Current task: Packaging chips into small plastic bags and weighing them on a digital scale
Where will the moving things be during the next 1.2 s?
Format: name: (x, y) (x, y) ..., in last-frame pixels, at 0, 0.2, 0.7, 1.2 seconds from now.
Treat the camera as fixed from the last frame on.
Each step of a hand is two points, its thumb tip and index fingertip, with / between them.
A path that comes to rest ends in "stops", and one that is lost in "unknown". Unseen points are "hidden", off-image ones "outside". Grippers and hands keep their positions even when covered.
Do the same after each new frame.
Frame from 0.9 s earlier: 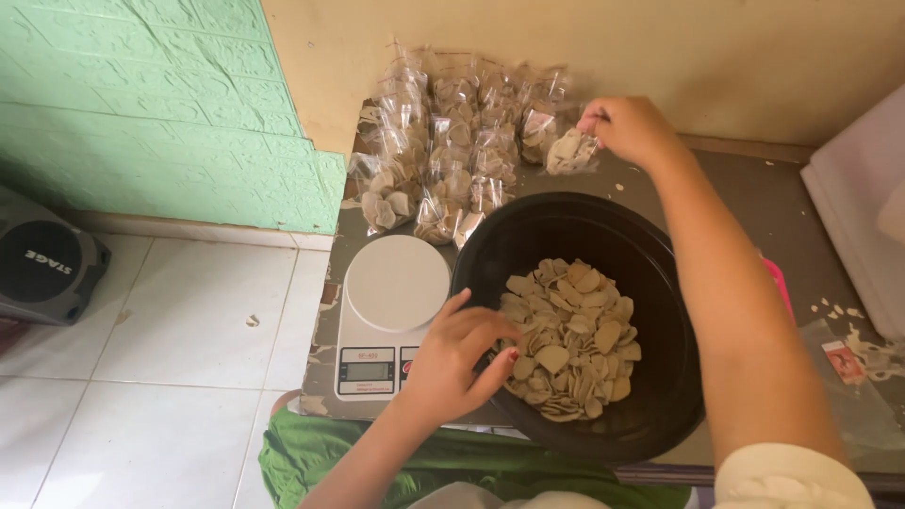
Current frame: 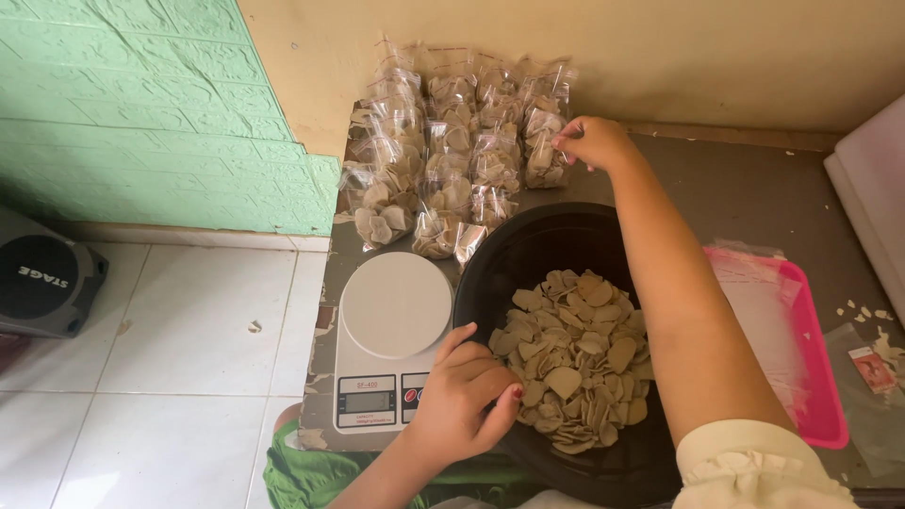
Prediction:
right hand: (554, 139)/(562, 144) (553, 146)/(568, 135) (602, 76)/(605, 67) (815, 217)/(813, 189)

